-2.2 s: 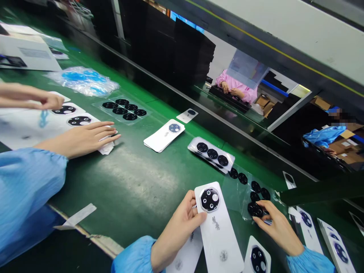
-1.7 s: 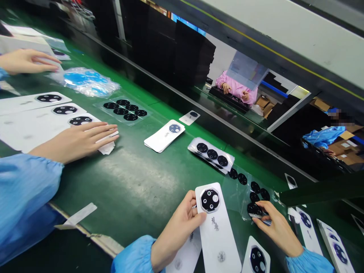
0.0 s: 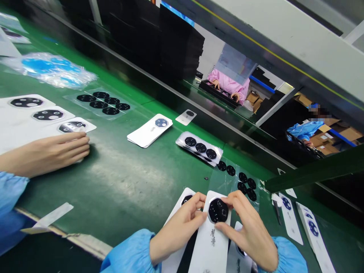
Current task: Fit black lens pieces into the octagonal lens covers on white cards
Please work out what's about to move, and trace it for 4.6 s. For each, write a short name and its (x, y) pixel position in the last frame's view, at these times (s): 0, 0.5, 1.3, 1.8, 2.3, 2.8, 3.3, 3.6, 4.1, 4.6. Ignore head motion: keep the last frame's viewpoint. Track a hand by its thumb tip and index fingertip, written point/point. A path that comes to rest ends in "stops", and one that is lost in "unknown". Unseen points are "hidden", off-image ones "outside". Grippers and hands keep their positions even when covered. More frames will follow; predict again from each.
white card with octagonal lens cover: (213, 235) (212, 235) (208, 236) (203, 237) (204, 238) (203, 239) (204, 240) (205, 246) (204, 252) (202, 257)
round black lens piece: (218, 211) (218, 210) (216, 210) (213, 211) (213, 212) (213, 213) (213, 214) (216, 218) (216, 221) (217, 228)
left hand: (214, 212)/(213, 210) (214, 211)/(212, 211) (209, 206)/(216, 205) (209, 206)/(210, 208) (208, 205)/(211, 206) (206, 207)/(210, 205) (208, 205)/(211, 210) (221, 221)/(215, 212) (223, 231)/(218, 210) (221, 240)/(216, 210)
right hand: (220, 220)/(221, 205) (220, 220)/(220, 207) (217, 220)/(219, 210) (214, 222)/(215, 206) (222, 217)/(217, 202) (220, 222)/(216, 206) (227, 208)/(223, 212) (226, 213)/(228, 224) (222, 222)/(228, 226) (222, 217)/(227, 228)

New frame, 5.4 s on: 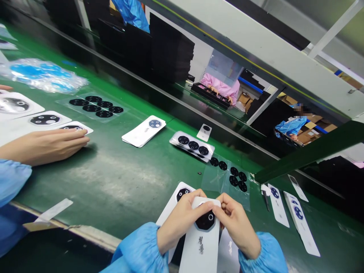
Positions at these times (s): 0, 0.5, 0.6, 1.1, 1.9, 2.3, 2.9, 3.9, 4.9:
white card with octagonal lens cover: (201, 241) (204, 232) (204, 231) (202, 227) (208, 209) (260, 154) (253, 157) stops
white card with octagonal lens cover: (171, 212) (171, 212) (171, 212) (171, 212) (171, 212) (171, 212) (172, 222) (189, 222) (186, 216)
round black lens piece: hidden hidden hidden hidden (206, 176) (251, 148) (255, 154) (257, 158) (257, 158)
left hand: (214, 201)/(203, 208) (207, 195)/(205, 201) (213, 212)/(210, 205) (210, 215)/(210, 208) (202, 188)/(208, 193) (187, 193)/(192, 176) (174, 202)/(185, 187) (194, 205)/(192, 187) (190, 203)/(191, 185)
right hand: (211, 202)/(216, 212) (215, 214)/(216, 219) (216, 213)/(217, 219) (215, 211)/(218, 218) (213, 222)/(214, 224) (252, 169)/(248, 171) (246, 155)/(248, 153) (233, 184)/(235, 178) (233, 186)/(236, 179)

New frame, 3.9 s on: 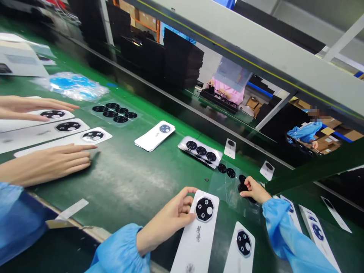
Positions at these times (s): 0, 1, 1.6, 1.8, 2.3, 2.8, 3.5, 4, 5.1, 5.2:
white card with octagonal lens cover: (197, 234) (192, 223) (192, 223) (194, 223) (202, 228) (201, 229) (202, 230) (202, 232) (204, 235) (203, 235)
round black lens piece: (243, 190) (242, 189) (243, 188) (246, 185) (211, 204) (208, 206) (209, 207) stops
left hand: (202, 215)/(200, 195) (198, 212)/(199, 192) (199, 210)/(198, 192) (200, 209)/(199, 192) (206, 215)/(207, 197) (209, 214)/(210, 198) stops
right hand: (241, 192)/(244, 186) (242, 195)/(246, 187) (244, 194)/(247, 186) (246, 190)/(250, 181) (219, 218)/(219, 203) (215, 221)/(215, 207) (217, 222)/(215, 208) (216, 222)/(216, 210) (222, 221)/(220, 205) (222, 222)/(220, 206)

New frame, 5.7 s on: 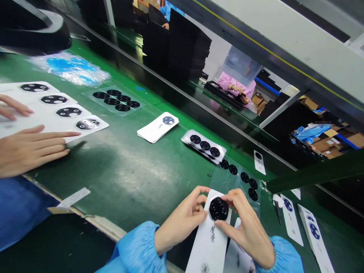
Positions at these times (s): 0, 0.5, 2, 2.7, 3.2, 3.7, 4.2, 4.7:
white card with octagonal lens cover: (212, 234) (211, 234) (194, 221) (193, 219) (192, 218) (194, 219) (193, 220) (194, 222)
round black lens piece: (219, 209) (219, 209) (204, 198) (202, 197) (200, 195) (202, 196) stops
left hand: (212, 214)/(215, 197) (212, 213)/(215, 196) (199, 187)/(201, 186) (199, 188)/(199, 187) (197, 186)/(198, 186) (199, 191)/(199, 184) (207, 203)/(199, 183) (207, 204)/(202, 184)
right hand: (221, 219)/(221, 204) (221, 218)/(221, 204) (206, 207)/(206, 196) (205, 208)/(202, 189) (218, 191)/(216, 182) (214, 191)/(211, 191) (214, 193)/(213, 194) (210, 197)/(211, 192)

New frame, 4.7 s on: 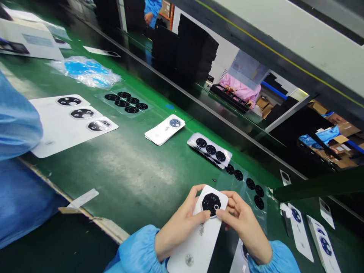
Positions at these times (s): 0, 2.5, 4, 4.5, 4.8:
white card with octagonal lens cover: (200, 230) (319, 205) stops
white card with octagonal lens cover: (241, 259) hidden (208, 221) (205, 214) (205, 213)
right hand: (217, 205)/(217, 198) (250, 179)/(250, 176) (252, 188)/(253, 183) stops

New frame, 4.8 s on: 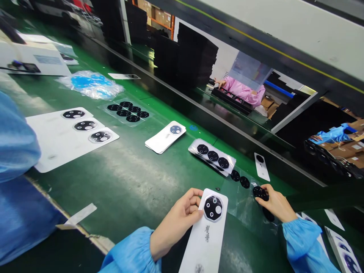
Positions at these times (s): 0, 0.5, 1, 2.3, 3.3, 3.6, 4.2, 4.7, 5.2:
white card with octagonal lens cover: (206, 233) (205, 233) (206, 233) (207, 235) (210, 234) (212, 238) (218, 248) stops
round black lens piece: (260, 193) (260, 193) (260, 192) (259, 191) (262, 190) (260, 196) (225, 218) stops
left hand: (208, 211)/(207, 200) (208, 211)/(207, 200) (208, 210)/(206, 198) (207, 210)/(206, 199) (207, 209)/(205, 198) (211, 214)/(211, 201) (220, 218)/(223, 209) stops
right hand: (258, 196)/(260, 190) (258, 196)/(261, 189) (258, 195)/(261, 188) (258, 195)/(261, 189) (261, 194)/(263, 186) (257, 201)/(257, 190) (228, 228)/(226, 211) stops

